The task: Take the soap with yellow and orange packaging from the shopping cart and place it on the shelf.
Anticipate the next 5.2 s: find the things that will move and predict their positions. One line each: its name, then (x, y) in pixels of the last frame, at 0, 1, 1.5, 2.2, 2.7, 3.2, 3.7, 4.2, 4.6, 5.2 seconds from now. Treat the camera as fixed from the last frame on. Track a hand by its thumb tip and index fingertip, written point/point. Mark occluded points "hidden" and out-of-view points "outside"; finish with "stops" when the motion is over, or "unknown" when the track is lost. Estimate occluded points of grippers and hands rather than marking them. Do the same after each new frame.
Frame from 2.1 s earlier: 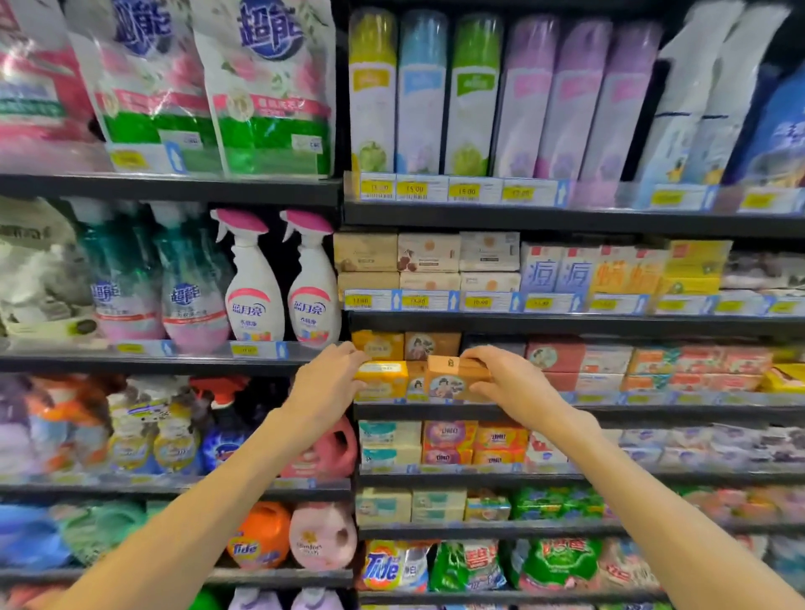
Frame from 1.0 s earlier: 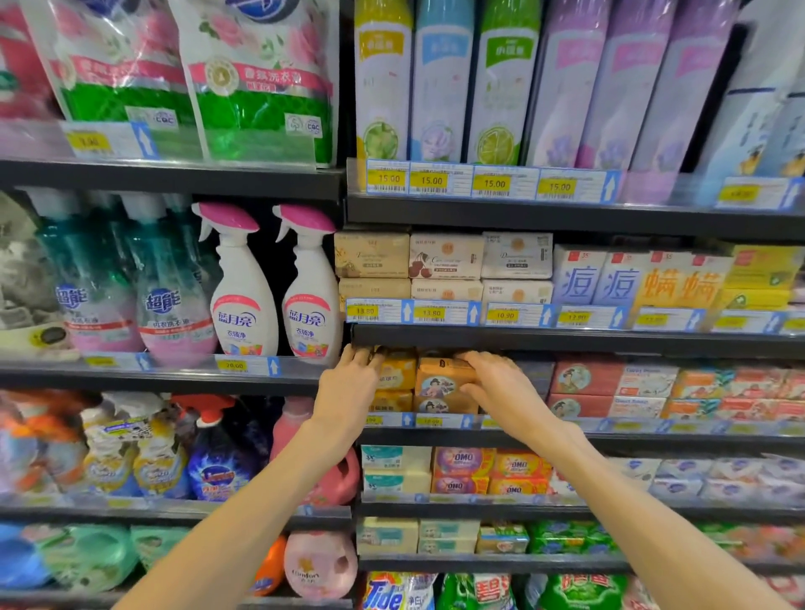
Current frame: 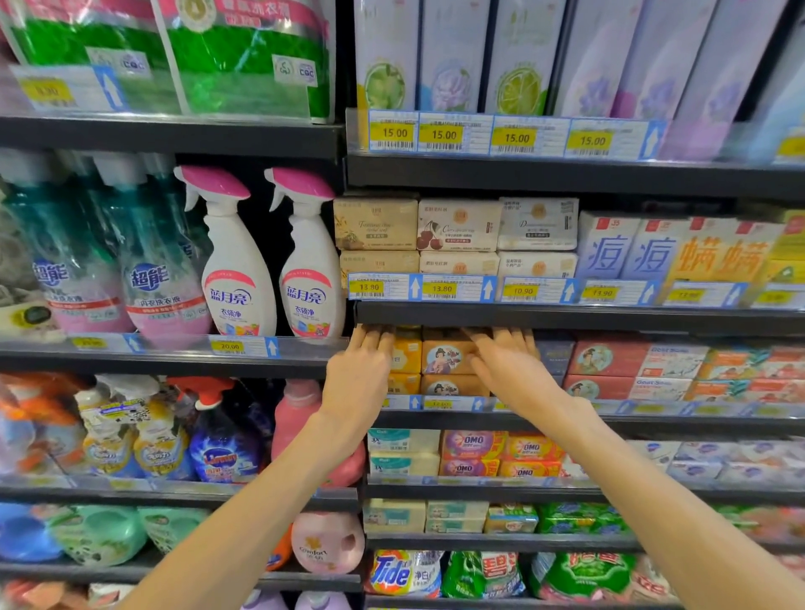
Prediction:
left hand: (370, 368)/(377, 346) (371, 383)/(377, 344) (401, 388)/(406, 348) (448, 460)/(440, 398) (426, 441)/(426, 376) (418, 439)/(418, 378) (413, 442)/(415, 385) (380, 377)/(396, 341) (370, 351)/(380, 335) (378, 349)/(381, 337)
right hand: (472, 352)/(467, 320) (484, 371)/(477, 341) (481, 380)/(478, 346) (505, 439)/(501, 383) (452, 425)/(456, 368) (447, 430)/(451, 374) (448, 428)/(452, 375) (450, 380)/(446, 347) (471, 361)/(463, 331) (477, 366)/(465, 335)

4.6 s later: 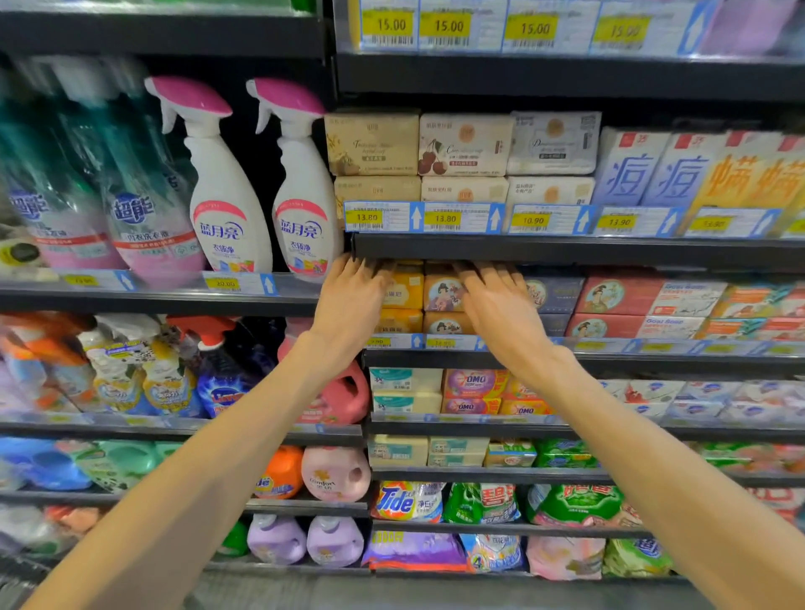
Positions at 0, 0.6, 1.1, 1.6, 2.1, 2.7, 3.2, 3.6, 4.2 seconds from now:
left hand: (370, 288)/(381, 273) (378, 285)/(382, 275) (425, 298)/(438, 267) (428, 301)/(441, 269) (439, 311)/(455, 287) (543, 372)/(552, 335) (546, 369)/(550, 332) (544, 367)/(545, 329) (554, 351)/(550, 310)
right hand: (475, 299)/(467, 268) (481, 304)/(470, 273) (489, 294)/(489, 277) (499, 293)/(492, 269) (534, 307)/(532, 279) (597, 358)/(595, 333) (615, 357)/(605, 332) (624, 355)/(614, 330) (632, 327)/(617, 306)

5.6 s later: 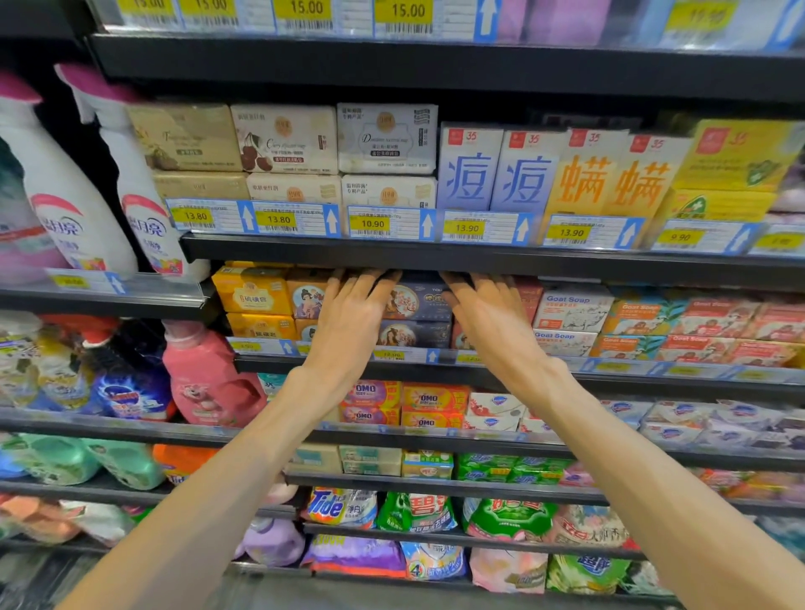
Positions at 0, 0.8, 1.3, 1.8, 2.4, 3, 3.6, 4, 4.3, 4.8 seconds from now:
left hand: (371, 306)/(388, 272) (379, 308)/(390, 273) (452, 312)/(469, 284) (456, 315)/(475, 284) (463, 311)/(479, 281) (521, 363)/(533, 330) (589, 393)/(589, 359) (593, 390)/(589, 345) (595, 390)/(589, 347) (609, 327)/(620, 298)
right hand: (451, 297)/(451, 269) (454, 296)/(452, 269) (528, 308)/(531, 285) (552, 311)/(544, 287) (550, 303)/(543, 288) (569, 355)/(574, 323) (635, 389)/(633, 359) (639, 383)/(633, 352) (640, 380)/(630, 352) (680, 324)/(688, 294)

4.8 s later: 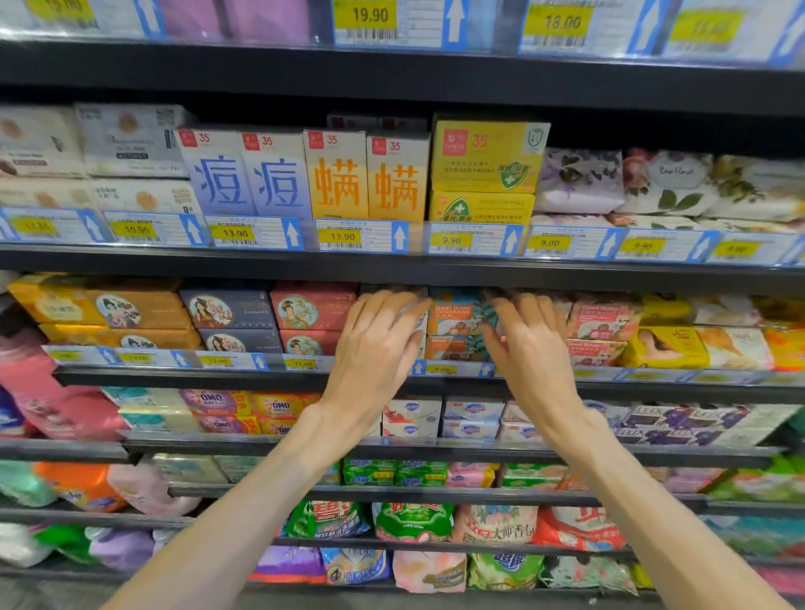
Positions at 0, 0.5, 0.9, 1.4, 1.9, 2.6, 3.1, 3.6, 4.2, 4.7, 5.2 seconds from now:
left hand: (411, 331)/(420, 301) (442, 318)/(436, 286) (440, 321)/(436, 290) (376, 327)/(368, 289) (362, 318)/(359, 288) (410, 356)/(415, 328) (549, 396)/(554, 359) (547, 390)/(544, 354) (551, 373)/(557, 347) (547, 370)/(551, 341) (510, 322)/(500, 301)
right hand: (491, 326)/(500, 295) (491, 321)/(503, 293) (492, 319)/(502, 291) (444, 328)/(455, 290) (420, 327)/(432, 301) (454, 369)/(457, 330) (599, 391)/(605, 361) (603, 395)/(603, 359) (622, 378)/(612, 351) (607, 373)/(604, 340) (573, 328)/(582, 313)

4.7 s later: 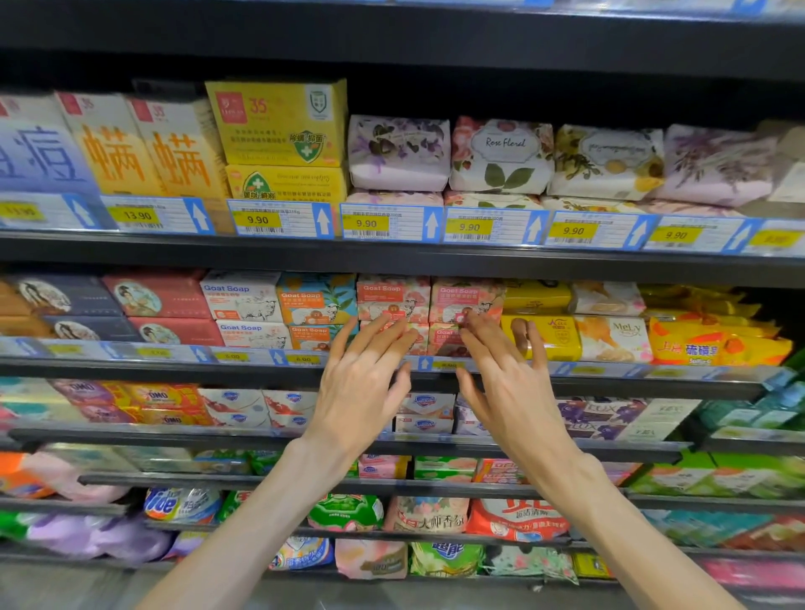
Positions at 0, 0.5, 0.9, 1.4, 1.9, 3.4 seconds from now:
left hand: (401, 361)/(410, 331) (364, 310)/(356, 288) (360, 306)/(344, 303) (360, 308)/(347, 295) (419, 327)/(417, 290) (449, 313)/(437, 281)
right hand: (465, 365)/(468, 330) (429, 317)/(446, 301) (422, 304)/(436, 285) (425, 307)/(436, 285) (469, 319)/(487, 288) (503, 311)/(514, 282)

